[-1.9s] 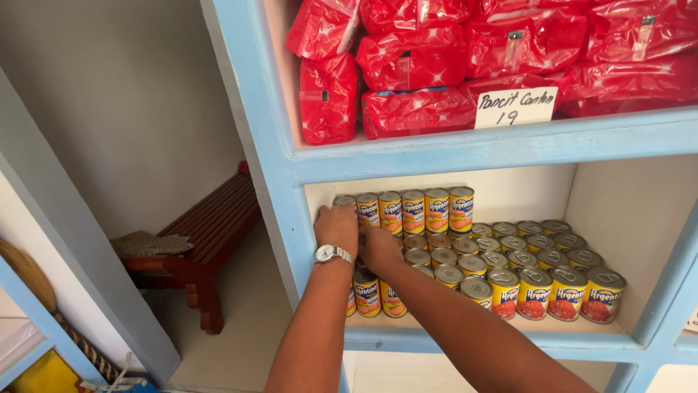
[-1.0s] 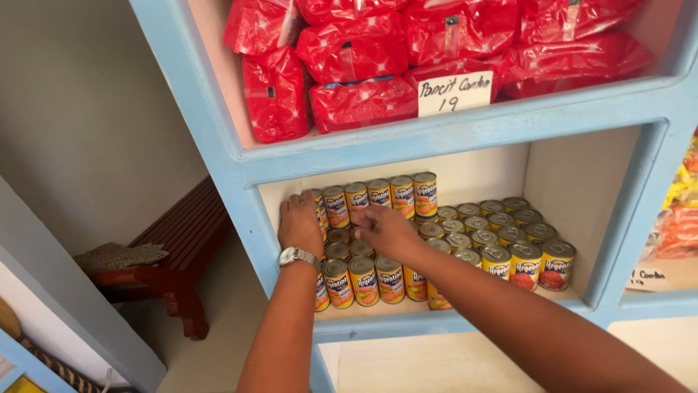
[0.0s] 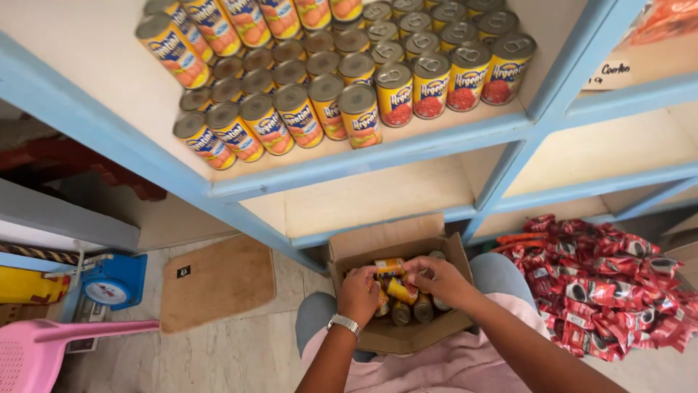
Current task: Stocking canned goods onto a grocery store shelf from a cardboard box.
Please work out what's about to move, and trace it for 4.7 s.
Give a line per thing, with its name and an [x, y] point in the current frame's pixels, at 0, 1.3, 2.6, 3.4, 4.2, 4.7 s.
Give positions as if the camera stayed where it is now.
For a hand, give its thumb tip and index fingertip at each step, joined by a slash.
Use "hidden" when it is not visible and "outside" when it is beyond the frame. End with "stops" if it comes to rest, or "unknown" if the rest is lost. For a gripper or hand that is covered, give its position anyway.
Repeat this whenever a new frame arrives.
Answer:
yellow Argentina meat loaf can: hidden hidden hidden hidden [401, 290] [392, 303]
yellow and orange food can: hidden [381, 305] [395, 313] [397, 331] stops
left hand: [376, 283]/[376, 270] [374, 304]/[369, 288] [376, 299]/[385, 311] [407, 292]/[409, 264] [399, 297]/[385, 280] [384, 304]/[375, 295]
right hand: [410, 279]/[403, 269] [416, 294]/[410, 285] [422, 289]/[418, 278] [417, 295]/[414, 287] [419, 300]/[415, 286] [413, 299]/[409, 294]

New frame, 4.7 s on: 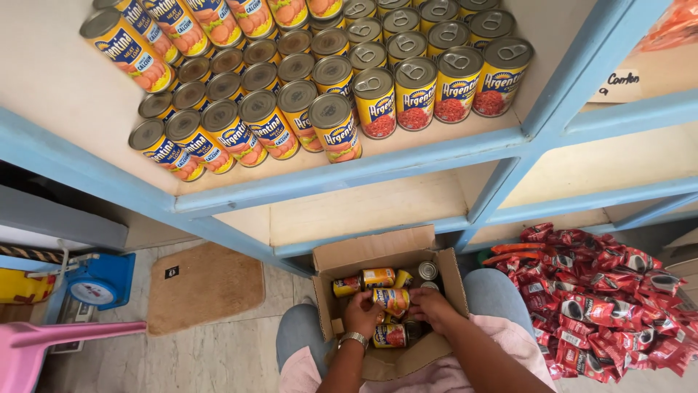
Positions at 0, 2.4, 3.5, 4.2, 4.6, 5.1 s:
yellow Argentina meat loaf can: [390, 301] [347, 234] [204, 74] [208, 50] [207, 38] [178, 60]
left hand: [382, 303]/[372, 294] [332, 253]/[325, 247] [179, 65]/[168, 57] [179, 25]/[191, 37] [185, 23]/[186, 19] [183, 61]/[181, 18]
right hand: [412, 298]/[408, 293] [372, 240]/[365, 218] [239, 105]/[244, 64] [235, 85]/[246, 67] [234, 70]/[244, 48] [242, 67]/[242, 36]

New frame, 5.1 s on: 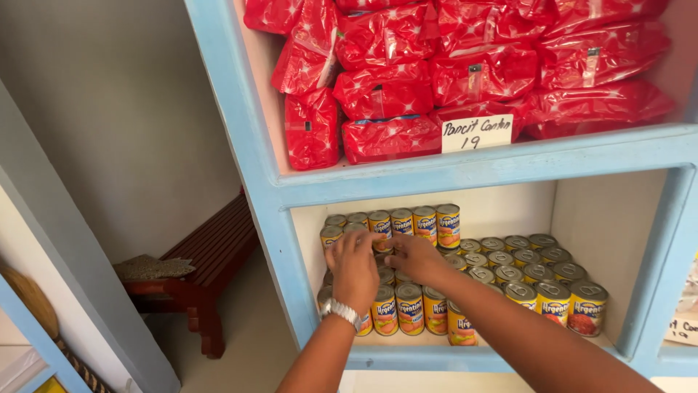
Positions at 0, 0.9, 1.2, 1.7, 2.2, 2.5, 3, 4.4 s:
left hand: [369, 255]/[377, 238] outside outside outside outside outside outside outside
right hand: [387, 263]/[389, 247] outside outside outside outside outside outside outside

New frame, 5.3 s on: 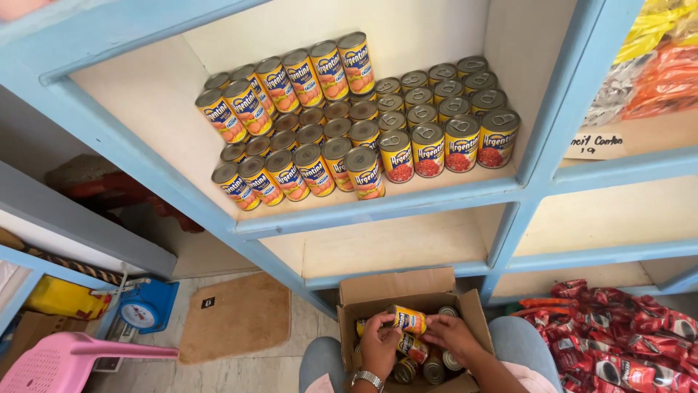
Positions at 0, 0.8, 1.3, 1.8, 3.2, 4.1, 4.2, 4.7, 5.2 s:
yellow Argentina meat loaf can: [409, 320] [412, 316] [412, 316] [403, 295] [301, 114] [300, 92] [299, 92] [293, 106] [293, 106]
left hand: [399, 330]/[393, 316] [397, 320]/[396, 317] [400, 316]/[399, 315] [385, 299]/[385, 294] [295, 108]/[285, 101] [287, 86]/[290, 74] [287, 88]/[288, 75] [291, 134]/[292, 102] [395, 318]/[405, 308]

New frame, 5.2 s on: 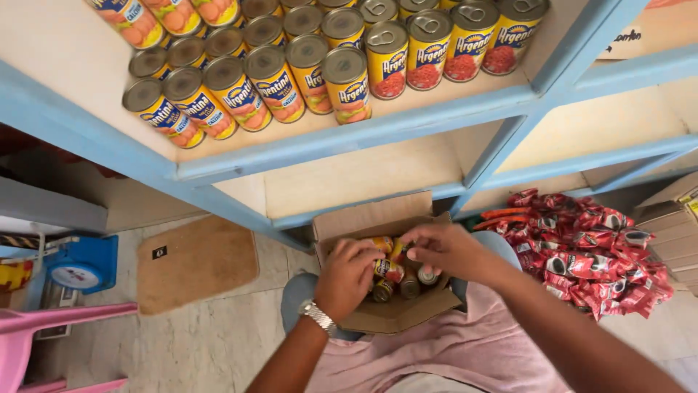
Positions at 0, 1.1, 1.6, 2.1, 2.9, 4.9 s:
yellow Argentina meat loaf can: hidden hidden hidden [393, 260] [387, 274] hidden
left hand: [372, 266]/[382, 255] [428, 265]/[438, 241] [415, 264]/[418, 246] [389, 259]/[376, 253] [374, 271]/[365, 268] unknown
right hand: [411, 254]/[402, 243] [423, 263]/[436, 246] [420, 264]/[431, 251] [408, 270]/[406, 261] [399, 270]/[398, 275] unknown

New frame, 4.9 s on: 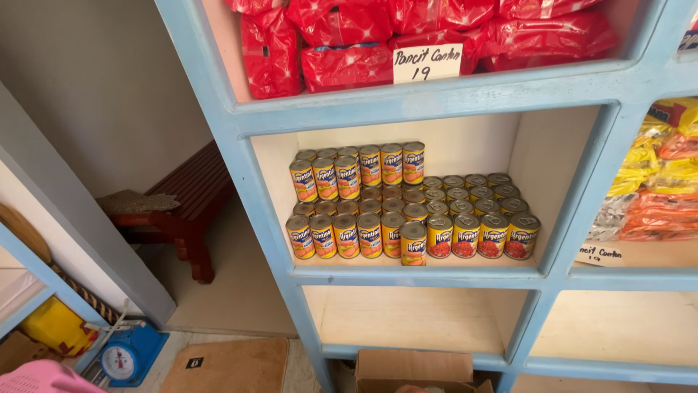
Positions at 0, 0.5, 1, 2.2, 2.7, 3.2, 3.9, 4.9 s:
yellow Argentina meat loaf can: hidden hidden [441, 326] [400, 187] [395, 183] [393, 179] [395, 173] hidden

